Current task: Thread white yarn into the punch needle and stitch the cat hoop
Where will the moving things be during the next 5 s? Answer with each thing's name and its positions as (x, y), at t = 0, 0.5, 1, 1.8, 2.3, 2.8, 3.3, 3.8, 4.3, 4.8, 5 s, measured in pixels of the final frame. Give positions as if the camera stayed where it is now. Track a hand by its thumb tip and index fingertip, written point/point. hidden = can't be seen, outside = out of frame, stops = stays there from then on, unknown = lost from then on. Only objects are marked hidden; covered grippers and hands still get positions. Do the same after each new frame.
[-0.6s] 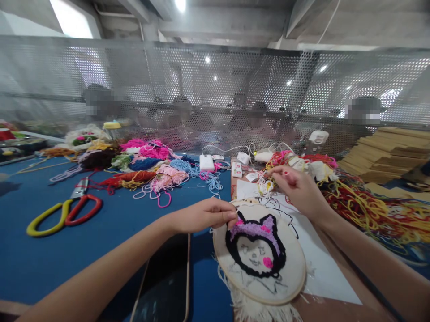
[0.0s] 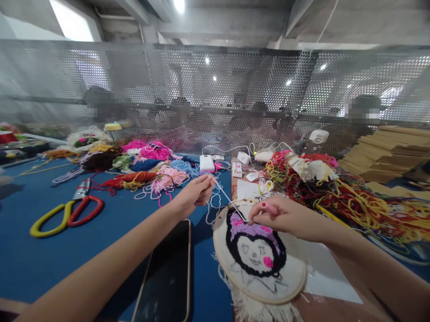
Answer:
pink punch needle: (268, 207) (291, 176) (262, 231) (261, 239) (296, 188) (257, 209) (295, 203) (259, 210) (293, 185) (264, 220) (255, 217)
white yarn strand: (227, 198) (245, 201) (227, 206) (228, 215) (233, 212) (233, 208) (229, 208) (231, 201) (228, 193) (224, 200) (224, 195)
left hand: (213, 177)/(212, 187) (236, 218)/(227, 232) (218, 182)/(216, 193) (221, 185)/(216, 196) (233, 224)/(223, 234) (229, 199)/(223, 214) (230, 200)/(223, 210) (225, 187)/(222, 202) (227, 198)/(223, 210) (215, 179)/(215, 190) (216, 175)/(216, 185)
right hand: (256, 220)/(252, 229) (270, 174)/(263, 176) (260, 235)/(249, 244) (258, 246)/(253, 260) (265, 192)/(254, 195) (254, 212)/(247, 216) (259, 210)/(249, 217) (254, 213)/(248, 221) (266, 182)/(260, 181) (245, 222)/(237, 227) (253, 222)/(240, 224)

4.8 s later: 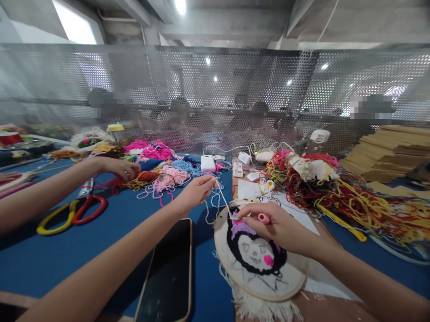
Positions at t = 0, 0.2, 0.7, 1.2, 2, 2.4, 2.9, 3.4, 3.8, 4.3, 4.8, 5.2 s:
pink punch needle: (264, 218) (256, 216) (292, 179) (257, 213) (266, 221) (259, 206) (284, 203) (266, 196) (283, 183) (283, 183) (285, 182) (288, 180)
white yarn strand: (224, 199) (225, 194) (233, 194) (227, 193) (229, 208) (231, 194) (230, 197) (233, 190) (235, 190) (236, 192) (236, 195) (236, 198)
left hand: (216, 179)/(216, 189) (217, 175)/(217, 185) (230, 200)/(225, 212) (220, 182)/(216, 194) (226, 186)/(220, 196) (225, 186)/(221, 199) (226, 186)/(222, 198) (229, 187)/(225, 201) (231, 192)/(228, 205) (233, 196)/(230, 210) (235, 199)/(230, 214) (236, 200)/(232, 215)
right hand: (246, 221)/(238, 225) (253, 221)/(240, 223) (269, 178)/(260, 179) (258, 217)/(253, 224) (253, 233)/(246, 243) (259, 210)/(258, 215) (253, 213)/(244, 218) (256, 198)/(251, 201) (262, 182)/(255, 180) stops

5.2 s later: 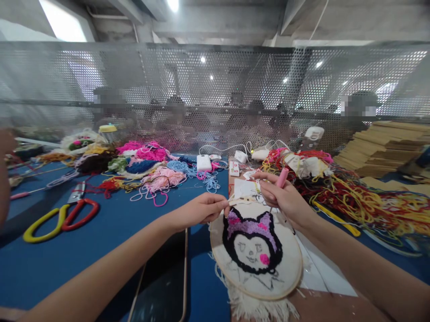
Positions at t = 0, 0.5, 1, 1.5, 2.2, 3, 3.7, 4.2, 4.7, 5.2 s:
pink punch needle: (282, 178) (288, 172) (293, 114) (321, 104) (334, 101) (323, 107) (350, 103) (332, 108) (337, 104) (354, 105)
white yarn strand: (231, 198) (232, 193) (246, 125) (268, 106) (285, 106) (286, 105) (310, 94) (300, 100) (298, 105) (312, 102)
left hand: (230, 200)/(227, 216) (233, 202)/(235, 211) (257, 158)/(263, 154) (284, 82)/(288, 103) (298, 118)/(295, 105) (296, 119)/(296, 98) (317, 108)/(315, 100) (300, 120)/(299, 125) (304, 129)/(292, 142) (311, 131)/(298, 145)
right hand: (258, 180)/(252, 179) (262, 171)/(252, 170) (270, 112)/(257, 111) (293, 101)/(279, 98) (303, 98)/(290, 94) (301, 101)/(297, 92) (315, 94)/(310, 100) (302, 103)/(297, 104) (301, 110)/(292, 115) (314, 111)/(302, 117)

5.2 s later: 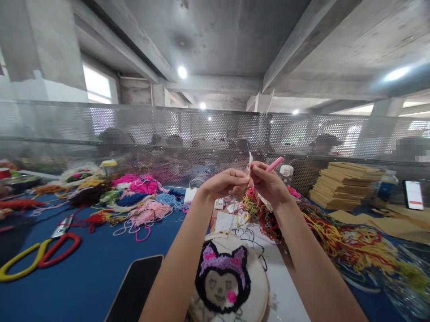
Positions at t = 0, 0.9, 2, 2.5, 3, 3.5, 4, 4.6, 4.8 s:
white yarn strand: (251, 163) (254, 168) (258, 169) (255, 172) (258, 171) (256, 175) stops
left hand: (250, 181)/(245, 189) (256, 180)/(252, 186) (257, 178)/(257, 185) (252, 180)/(254, 186) (252, 182)/(256, 189) (252, 184)/(255, 191) (251, 186)/(253, 192) (248, 181)/(248, 190) (250, 181)/(249, 191)
right hand: (253, 168)/(249, 170) (251, 166)/(252, 169) (259, 163)/(257, 167) (255, 166)/(255, 173) (256, 167)/(259, 174) (256, 167)/(268, 176) (255, 168)/(262, 178) (260, 166)/(260, 175) (262, 166)/(262, 175)

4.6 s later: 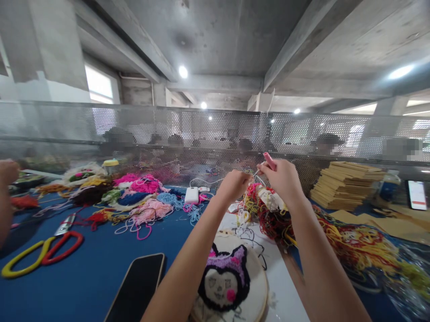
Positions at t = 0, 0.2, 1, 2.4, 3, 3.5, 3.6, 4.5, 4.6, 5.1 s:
pink punch needle: (269, 161) (270, 161) (269, 161) (323, 159) (309, 166) (309, 165) (308, 164) (306, 154) (306, 154) (296, 159)
white yarn strand: (255, 174) (256, 175) (256, 176) (260, 175) (244, 159) (241, 162) (241, 162) (242, 174) stops
left hand: (248, 180)/(248, 190) (249, 180)/(249, 191) (249, 181)/(253, 186) (243, 187)/(243, 193) (222, 176)/(221, 179) (216, 179)/(217, 182) (216, 179)/(217, 181) (218, 185)/(219, 188) stops
right hand: (260, 166)/(259, 174) (261, 166)/(261, 174) (259, 166)/(257, 173) (302, 152)/(302, 159) (308, 147)/(290, 159) (309, 147)/(292, 159) (300, 149)/(292, 155) (301, 155)/(310, 146) (300, 156)/(308, 146) (291, 157)/(296, 148)

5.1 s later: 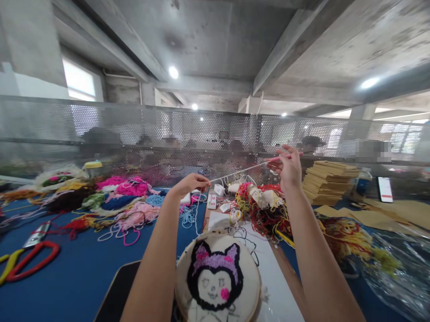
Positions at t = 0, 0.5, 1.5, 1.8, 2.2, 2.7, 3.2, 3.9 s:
pink punch needle: (284, 157) (269, 159) (270, 160) (269, 160) (270, 160) (271, 159) stops
right hand: (279, 156)/(283, 147) (261, 158)/(289, 150) (264, 158)/(265, 156) (264, 157)/(264, 158) stops

